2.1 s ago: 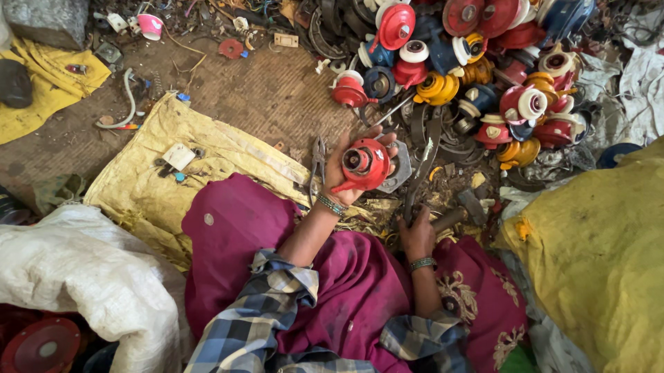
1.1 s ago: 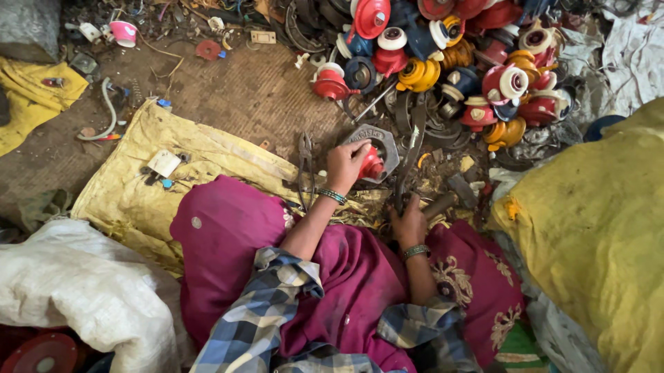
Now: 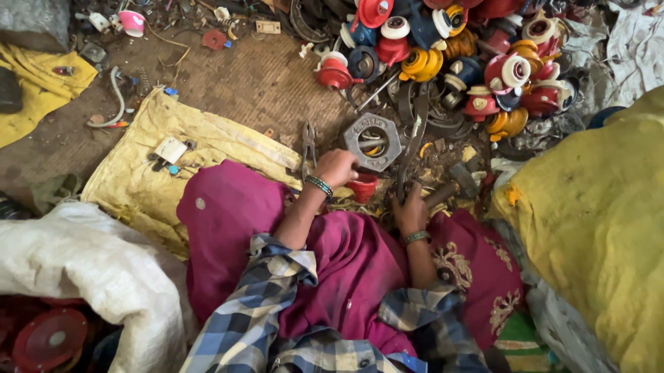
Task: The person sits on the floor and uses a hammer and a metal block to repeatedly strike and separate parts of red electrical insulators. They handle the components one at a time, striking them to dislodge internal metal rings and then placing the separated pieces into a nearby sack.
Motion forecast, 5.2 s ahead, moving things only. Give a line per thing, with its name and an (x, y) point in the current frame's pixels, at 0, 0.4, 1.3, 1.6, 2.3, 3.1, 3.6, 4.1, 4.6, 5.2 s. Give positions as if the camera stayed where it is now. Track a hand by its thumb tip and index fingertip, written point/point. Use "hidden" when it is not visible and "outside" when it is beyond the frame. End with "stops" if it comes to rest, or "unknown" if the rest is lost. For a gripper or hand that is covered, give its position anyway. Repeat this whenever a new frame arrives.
red regulator body: (362, 186) (367, 182) (321, 116) (332, 115) (343, 114) stops
red regulator with white knob: (505, 73) (505, 73) (505, 73) (506, 75) (428, 141) (353, 146) stops
curved machete blade: (413, 143) (412, 144) (413, 153) (413, 153) (413, 153) (414, 143) (413, 142) (418, 150) (429, 158) (401, 142)
wooden-handled hammer: (451, 188) (451, 188) (451, 188) (451, 188) (451, 188) (451, 188) (449, 196) (450, 199) (454, 203) (468, 185)
left hand: (360, 175)/(361, 165) (372, 194)/(363, 187) (318, 115)/(315, 120) (327, 108)/(328, 103) (390, 138)/(393, 112) (375, 147)/(342, 114) (371, 154)/(343, 110) (377, 161)/(339, 109) (377, 161)/(341, 116) (370, 162)/(341, 123)
right hand: (391, 192)/(411, 177) (388, 189)/(411, 171) (406, 179)/(437, 163) (490, 87)/(549, 68) (431, 160)/(470, 141) (387, 191)/(410, 174) (422, 183)/(434, 179) (430, 179)/(439, 177) (459, 175)/(443, 177) (447, 192)/(463, 181)

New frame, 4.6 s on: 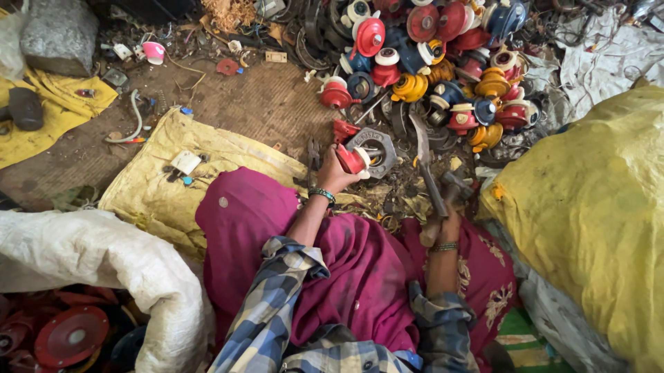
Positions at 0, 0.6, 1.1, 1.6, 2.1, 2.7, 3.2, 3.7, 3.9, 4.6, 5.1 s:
red regulator with white knob: (352, 160) (350, 161) (353, 164) (355, 163) (347, 158) (352, 162) (346, 161) (346, 173) (350, 156) (349, 150) (365, 153)
curved machete blade: (424, 161) (412, 141) stops
wooden-handled hammer: (450, 194) (460, 181) (419, 153) (458, 155) (397, 158) (480, 155) (408, 172) (422, 195) stops
left hand: (373, 173)/(339, 134) (367, 175)/(339, 141) (364, 181)/(340, 148) (363, 182)/(339, 155) (361, 177)/(333, 152) (361, 178)/(335, 154) (360, 175)/(334, 145) (346, 185)/(346, 145) (358, 164)/(348, 144) (350, 147)/(353, 132) (384, 174)/(377, 140)
right hand: (448, 186)/(433, 189) (438, 202)/(451, 193) (395, 208)/(424, 187) (426, 211)/(455, 192) (381, 205)/(401, 189) (427, 196)/(452, 183) (400, 212)/(407, 207) (413, 212)/(407, 214) (415, 212)/(418, 207) (413, 210)/(425, 200) (409, 210)/(424, 199)

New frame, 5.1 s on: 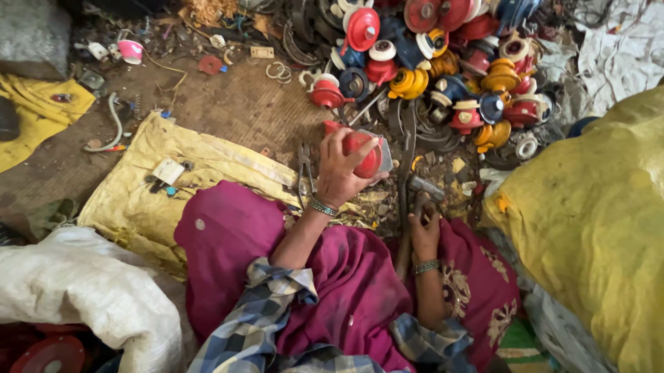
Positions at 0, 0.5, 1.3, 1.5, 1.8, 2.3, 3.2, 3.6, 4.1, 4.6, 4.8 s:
red regulator with white knob: (361, 154) (356, 161) (353, 154) (353, 153) (353, 154) (348, 149) (342, 149) (340, 168) (338, 165) (332, 162) (332, 158)
wooden-handled hammer: (422, 197) (422, 198) (424, 197) (423, 198) (423, 197) (424, 197) (463, 159) (463, 171) stops
left hand: (381, 177)/(373, 142) (372, 175)/(372, 151) (334, 143)/(351, 138) (332, 143)/(356, 140) (331, 141)/(359, 140) (338, 146)/(342, 126) (358, 149)/(330, 136) (355, 179)/(339, 165) (353, 164)/(340, 148) (350, 175)/(329, 146) (352, 169)/(332, 143)
right hand: (410, 210)/(426, 198) (409, 211)/(422, 199) (409, 210)/(421, 200) (411, 210)/(422, 200) (411, 211)/(422, 200) (411, 211)/(422, 202) (446, 170)/(472, 152) (422, 185)/(430, 175) (395, 194)/(412, 186) (398, 190)/(407, 187) (404, 187)/(411, 188)

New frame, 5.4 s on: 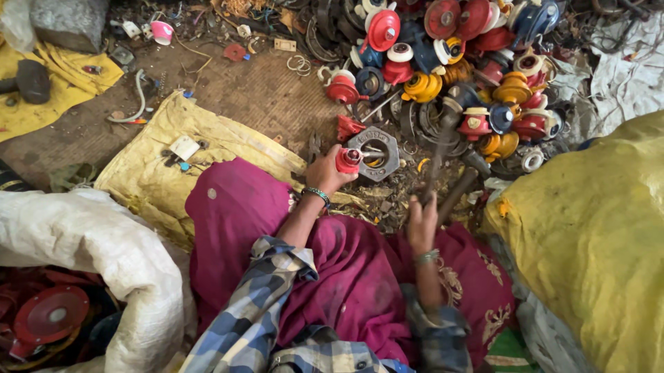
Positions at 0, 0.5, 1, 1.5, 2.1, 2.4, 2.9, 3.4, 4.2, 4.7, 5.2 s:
curved machete blade: (441, 145) (366, 149) (360, 153) (369, 150) (398, 137) (426, 139) (452, 138) (458, 139) (384, 147) (403, 144) (412, 136)
left hand: (357, 176)/(342, 147) (352, 183)/(336, 142) (356, 184)/(339, 143) (358, 180)/(340, 137) (356, 180)/(340, 137) (356, 185)/(339, 141) (356, 183)/(340, 147) (359, 187)/(337, 146) (359, 179)/(347, 169) (362, 183)/(341, 149) (363, 156)/(353, 145)
right hand: (413, 196)/(414, 193) (376, 204)/(381, 206) (373, 201)/(380, 201) (375, 197)/(384, 197) (392, 191)/(399, 195) (395, 199)/(398, 199) (402, 202)/(401, 199) (410, 205)/(406, 199) (382, 200)/(387, 201) (391, 191)/(404, 177) (361, 145)/(370, 141)

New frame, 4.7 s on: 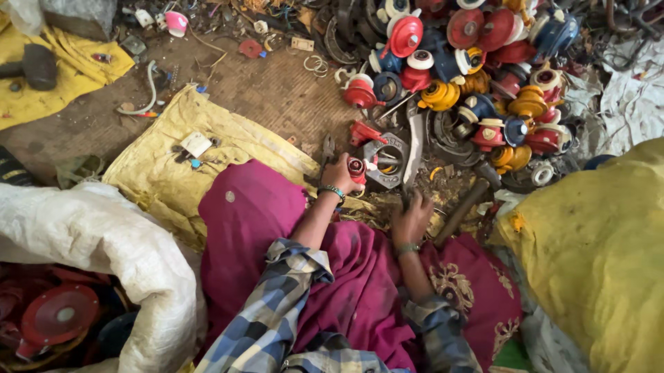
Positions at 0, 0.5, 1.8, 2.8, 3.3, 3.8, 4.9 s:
curved machete blade: (414, 150) (423, 143) (421, 156) (415, 130) (399, 130) (395, 142) (434, 134)
left hand: (370, 187)/(350, 151) (373, 160)/(363, 148) (373, 177)/(352, 152) (375, 173)/(351, 150) (370, 172)/(349, 148) (364, 158)/(355, 151) (366, 174)/(347, 154)
right hand: (400, 196)/(413, 183) (371, 149)/(380, 145) (402, 201)/(417, 199) (399, 202)/(415, 196) (391, 196)/(404, 196) (391, 199)/(404, 196) (409, 203)/(419, 201)

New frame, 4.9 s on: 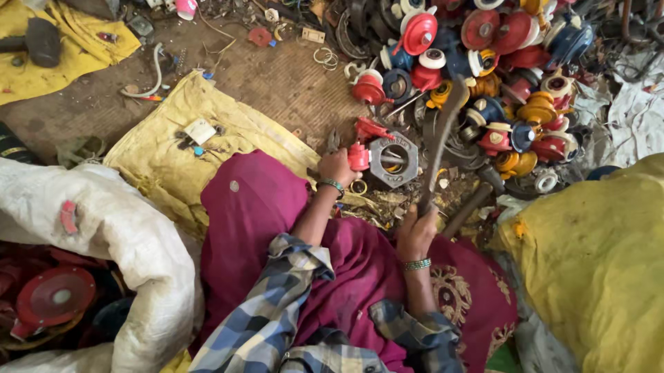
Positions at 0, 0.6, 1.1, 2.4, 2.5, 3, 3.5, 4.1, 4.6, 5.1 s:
curved machete blade: (441, 135) (401, 150) (386, 146) (431, 132) (444, 124) (412, 131) (417, 142) (426, 144) (410, 149) (396, 154)
left hand: (369, 171)/(351, 150) (374, 136)/(366, 128) (375, 136)/(369, 130) (379, 132)/(366, 126) (378, 132)/(367, 128) (380, 131)/(365, 126) (376, 132)/(366, 130) (376, 129)/(370, 130) (370, 125)/(366, 128) (371, 127)/(368, 129)
right hand: (411, 203)/(421, 201) (390, 204)/(397, 207) (386, 198)/(396, 193) (409, 197)/(418, 197) (408, 197)/(416, 195) (396, 190)/(408, 192) (404, 196)/(415, 198) (408, 193)/(418, 197) (401, 192)/(412, 195) (391, 193)/(407, 197)

